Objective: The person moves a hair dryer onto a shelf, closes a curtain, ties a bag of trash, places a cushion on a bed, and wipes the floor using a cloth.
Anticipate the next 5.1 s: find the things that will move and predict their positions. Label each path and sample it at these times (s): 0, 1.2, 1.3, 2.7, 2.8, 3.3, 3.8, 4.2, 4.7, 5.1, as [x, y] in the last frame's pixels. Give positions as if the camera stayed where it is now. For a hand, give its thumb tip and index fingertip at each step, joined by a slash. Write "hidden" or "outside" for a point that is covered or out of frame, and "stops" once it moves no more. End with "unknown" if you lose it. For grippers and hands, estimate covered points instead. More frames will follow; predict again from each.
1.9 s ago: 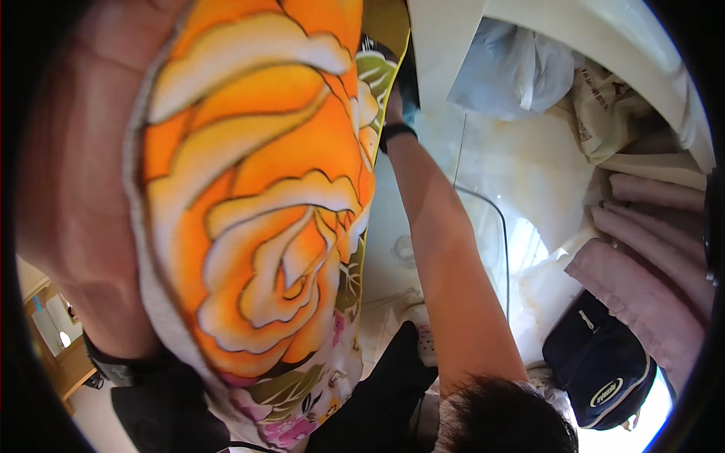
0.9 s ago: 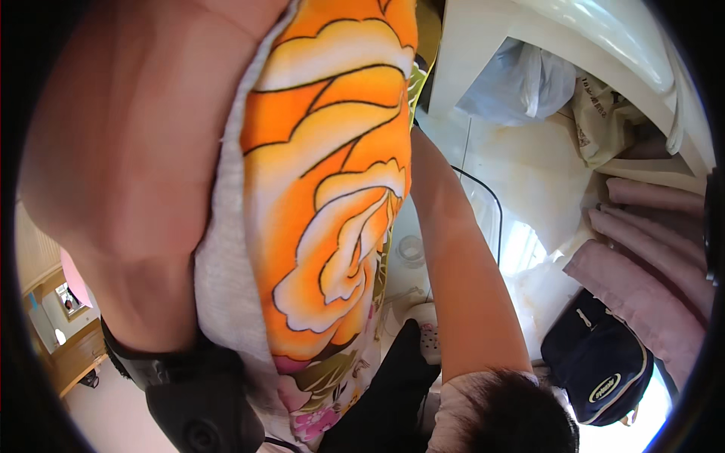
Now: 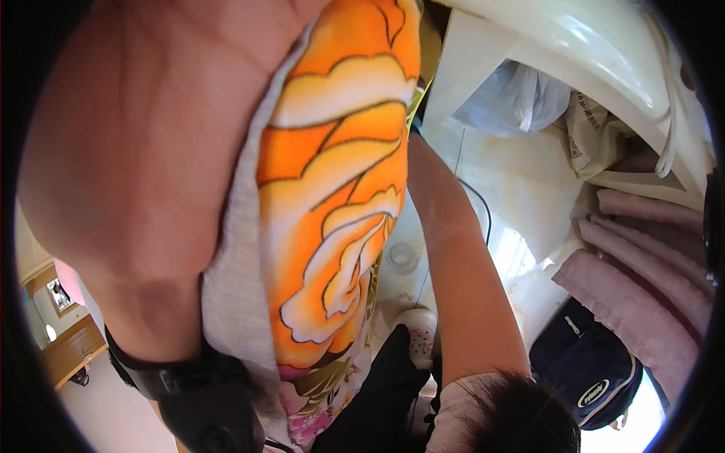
teal cleaning cloth: hidden hidden hidden [509, 185] [479, 182] [456, 178] [447, 247] [441, 177] [429, 214] [429, 214]
left hand: [210, 271]/[212, 269] [218, 333]/[211, 327] [207, 336]/[200, 331] [125, 310]/[122, 307] [116, 306]/[115, 305] [131, 189]/[133, 186] [94, 170]/[103, 173] [131, 83]/[147, 91] [143, 34]/[168, 53] outside
right hand: [361, 97]/[361, 81] [352, 136]/[351, 116] [351, 141]/[349, 121] [496, 180]/[504, 154] [463, 178]/[467, 150] [440, 175]/[431, 152] [410, 225]/[403, 201] [412, 172]/[400, 149] [435, 206]/[417, 197] [418, 207]/[411, 206]

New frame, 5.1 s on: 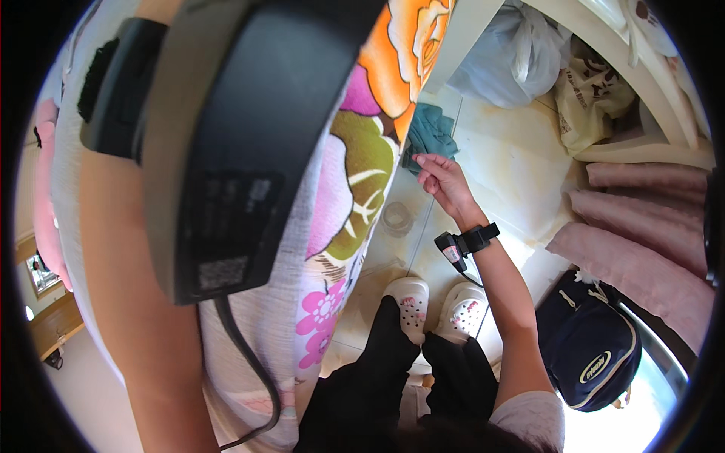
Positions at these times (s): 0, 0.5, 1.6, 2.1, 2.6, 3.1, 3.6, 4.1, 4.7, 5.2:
right hand: [423, 158]/[415, 157] [431, 145]/[426, 151] [596, 185]/[566, 122] [585, 178]/[551, 119] [591, 184]/[557, 122] [624, 180]/[575, 106] [577, 364]/[612, 331] [468, 443]/[504, 426] outside outside

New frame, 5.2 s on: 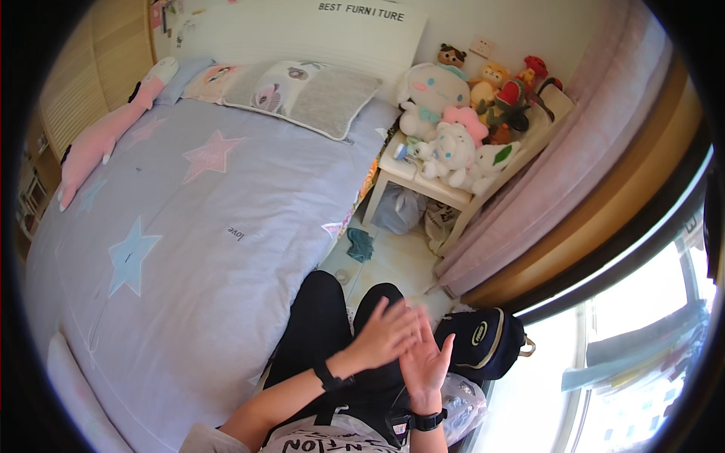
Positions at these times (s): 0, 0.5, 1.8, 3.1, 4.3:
left hand: [413, 336]/[421, 312] [348, 287]/[348, 266] [300, 295]/[298, 300] [423, 327]/[424, 324] outside
right hand: [454, 331]/[421, 310] [371, 328]/[372, 303] [410, 303]/[406, 285] [233, 254]/[234, 262] [171, 337]/[175, 329]

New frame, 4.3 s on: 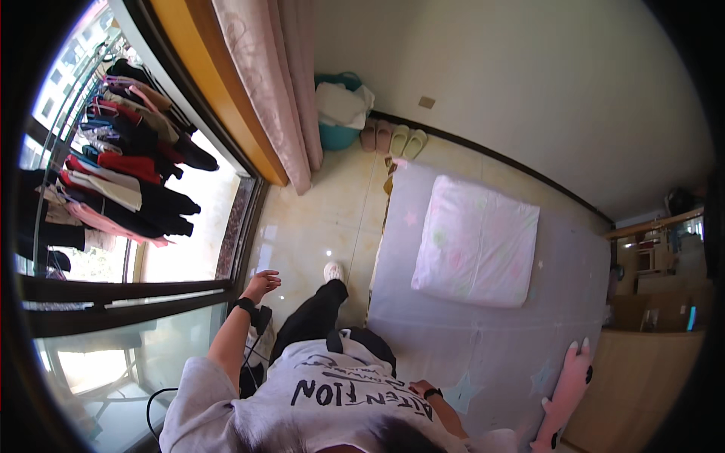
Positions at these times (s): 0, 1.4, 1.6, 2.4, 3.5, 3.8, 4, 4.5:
left hand: [270, 277]/[276, 272] [436, 52]/[437, 54] [481, 64]/[484, 66] [591, 131]/[595, 135] [644, 199]/[645, 202] [657, 231]/[658, 234] [659, 244]/[660, 247] [666, 243]/[667, 245]
right hand: [409, 382]/[408, 386] [453, 197]/[446, 201] [444, 211]/[449, 210] [524, 216]/[521, 218] [611, 263]/[610, 266] [609, 255]/[607, 257] [617, 269]/[614, 272] [654, 282]/[654, 283]

